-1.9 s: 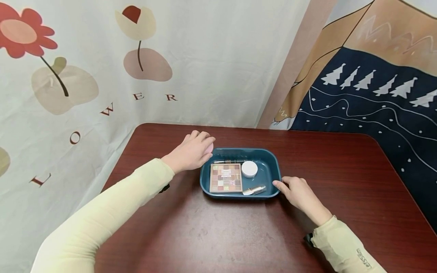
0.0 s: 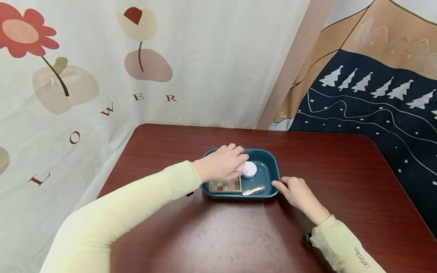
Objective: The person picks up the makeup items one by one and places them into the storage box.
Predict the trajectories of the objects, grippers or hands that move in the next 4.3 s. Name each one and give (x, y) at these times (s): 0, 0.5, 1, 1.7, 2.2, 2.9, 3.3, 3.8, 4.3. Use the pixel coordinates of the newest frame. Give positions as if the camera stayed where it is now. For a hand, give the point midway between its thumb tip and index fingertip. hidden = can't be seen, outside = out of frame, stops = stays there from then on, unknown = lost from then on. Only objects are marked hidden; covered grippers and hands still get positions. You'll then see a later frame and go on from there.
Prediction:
round pink powder puff: (241, 166) (249, 173) (255, 179) (258, 184) (258, 184) (258, 186) (256, 186) stops
left hand: (238, 167) (247, 173) (254, 181) (258, 189) (258, 189) (254, 189) (248, 185) (238, 182) (232, 176)

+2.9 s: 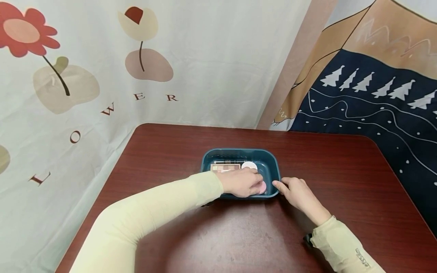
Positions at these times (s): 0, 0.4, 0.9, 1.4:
left hand: (255, 189) (249, 185) (239, 182) (232, 176)

